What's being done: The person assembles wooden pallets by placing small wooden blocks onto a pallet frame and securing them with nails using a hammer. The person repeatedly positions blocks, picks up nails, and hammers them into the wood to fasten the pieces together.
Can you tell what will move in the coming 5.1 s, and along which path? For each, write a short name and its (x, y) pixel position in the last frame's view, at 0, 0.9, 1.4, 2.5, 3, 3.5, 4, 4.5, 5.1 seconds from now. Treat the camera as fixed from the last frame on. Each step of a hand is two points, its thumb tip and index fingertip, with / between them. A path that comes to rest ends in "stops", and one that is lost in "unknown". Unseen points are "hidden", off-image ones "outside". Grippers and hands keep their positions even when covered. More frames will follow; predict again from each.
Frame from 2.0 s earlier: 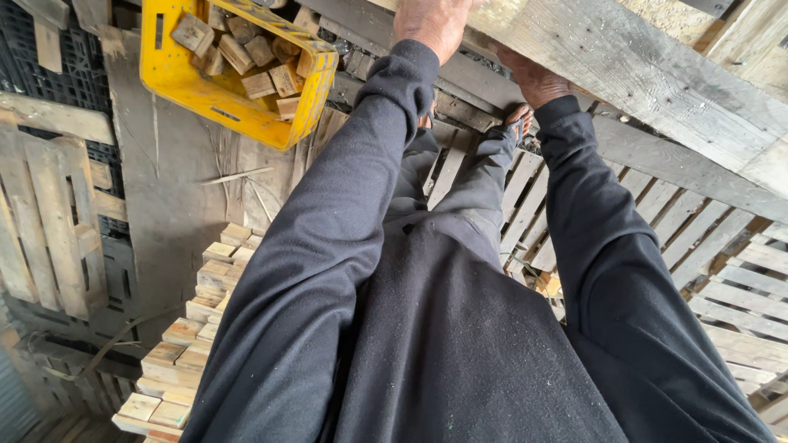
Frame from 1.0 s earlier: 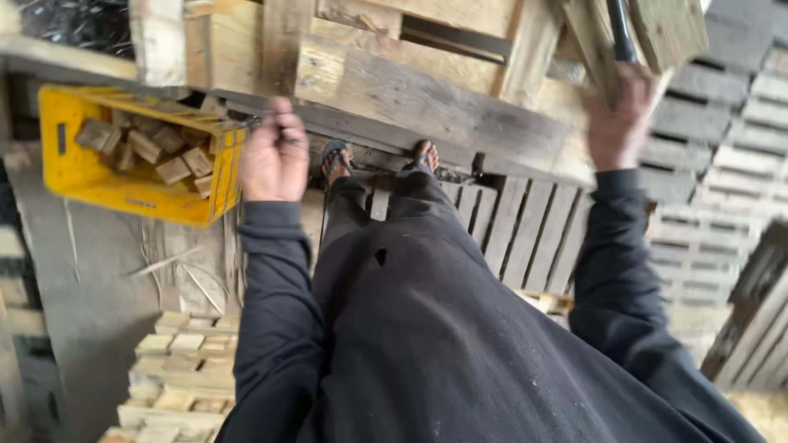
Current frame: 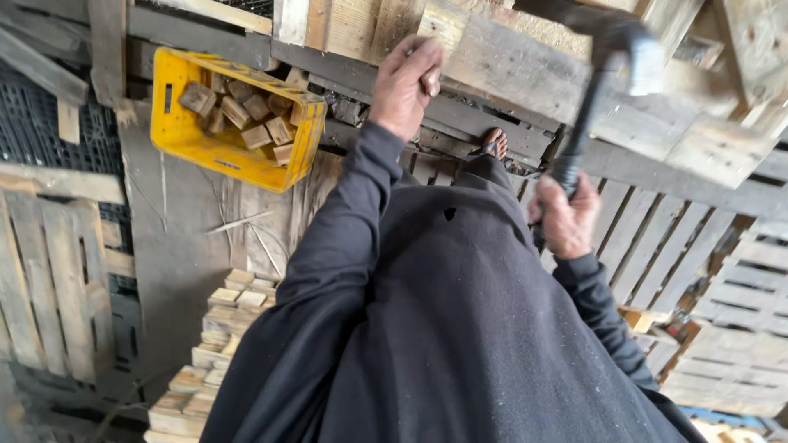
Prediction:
claw hammer with black grip: (589, 108) (498, 126) (579, 130) (576, 84) (534, 113) (510, 118) (504, 115) (517, 115) (523, 108)
handful of nails: (430, 84) (460, 51) hidden hidden hidden hidden hidden (430, 23) hidden
left hand: (431, 47)/(436, 51) (486, 52)/(477, 49) unknown
right hand: (545, 182)/(550, 180) (489, 183)/(491, 186) (547, 204)/(533, 201) (568, 154)/(556, 163) (537, 149)/(529, 164) (518, 163)/(529, 163) (508, 170)/(511, 181) (513, 162)/(515, 168) (519, 173)/(522, 181)

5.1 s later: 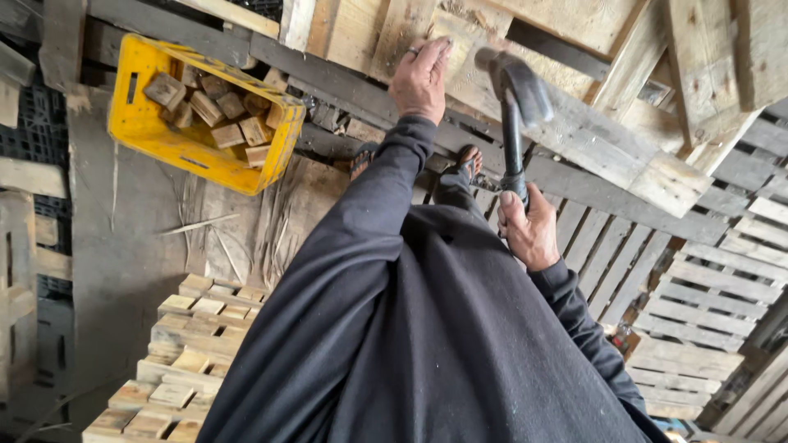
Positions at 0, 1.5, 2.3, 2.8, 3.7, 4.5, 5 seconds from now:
grey wooden plank with blocks attached: (569, 123) (569, 123) (569, 123) (569, 123) (569, 123) (526, 216) (494, 255)
claw hammer with black grip: (512, 133) (726, 120) (593, 123) (494, 120) (726, 59) hidden hidden
left hand: (447, 44)/(447, 32) (392, 18)/(401, 29) (393, 22)/(399, 29) (415, 33)/(399, 24) (551, 65)/(539, 71) (421, 195)/(430, 206) (421, 234)/(431, 237)
right hand: (506, 193)/(506, 200) (665, 229)/(642, 152) (541, 127)/(537, 111) (498, 174)/(494, 186) (646, 124)/(659, 105) (547, 240)/(561, 249) (523, 270)/(531, 270)

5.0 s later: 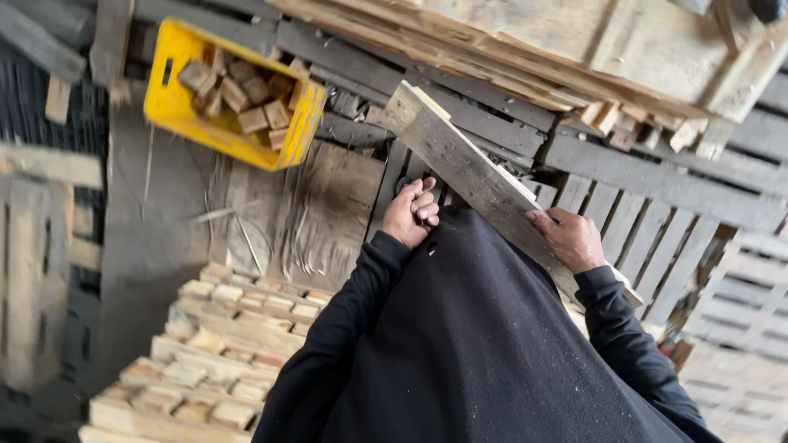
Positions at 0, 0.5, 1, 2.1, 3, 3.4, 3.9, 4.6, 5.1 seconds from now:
grey wooden plank with blocks attached: (499, 197) (457, 134) (375, 173) (195, 422) outside outside outside outside outside
left hand: (421, 183)/(431, 185) (389, 173)/(395, 171) (350, 231)/(361, 222) outside outside outside outside outside (277, 385)/(275, 384)
right hand: (532, 214)/(543, 221) (487, 126)/(504, 118) (391, 157)/(382, 138) (169, 425)/(163, 429) outside outside outside outside (210, 366)/(213, 350)

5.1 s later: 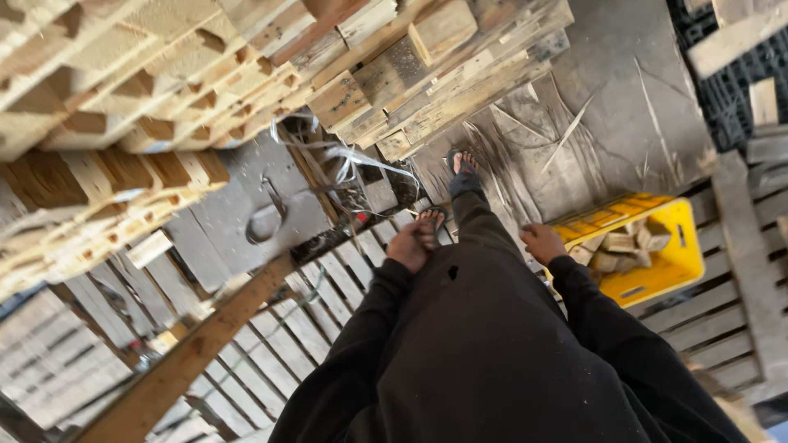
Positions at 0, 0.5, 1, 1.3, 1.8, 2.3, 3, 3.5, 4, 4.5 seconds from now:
left hand: (419, 213)/(423, 215) (492, 229)/(498, 230) (505, 380)/(503, 380) outside outside outside outside outside outside outside
right hand: (506, 222)/(508, 217) (519, 308)/(520, 307) (475, 401)/(474, 394) outside outside outside outside outside outside outside

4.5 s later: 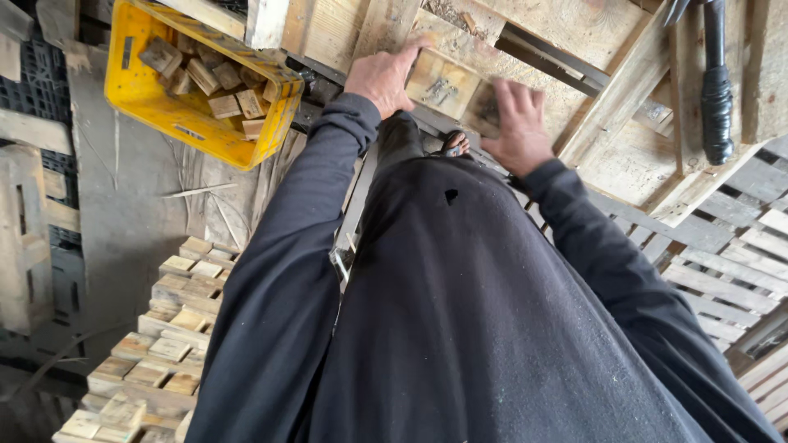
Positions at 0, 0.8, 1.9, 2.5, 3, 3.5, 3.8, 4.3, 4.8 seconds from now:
pale wooden block with nail marks: (441, 84) (430, 89) (422, 73) (432, 80) (430, 61) (408, 81) (411, 83) (408, 84) (416, 88)
brownish wooden block with nail marks: (495, 113) (534, 133) (496, 125) (498, 134) (471, 115) (460, 103) (461, 108) (463, 116) (503, 137)
large stamped wooden block: hidden hidden hidden outside (610, 79) (565, 133) (539, 129) (525, 142) (620, 195)
left hand: (410, 105)/(424, 32) (404, 118)/(405, 37) (491, 127)/(479, 94) (492, 130)/(481, 109) (480, 121)/(477, 67) (460, 138)/(472, 63) (453, 140)/(475, 71) (449, 138)/(477, 81) (494, 152)/(513, 103)
right hand: (489, 145)/(497, 84) (550, 164)/(565, 108) unknown

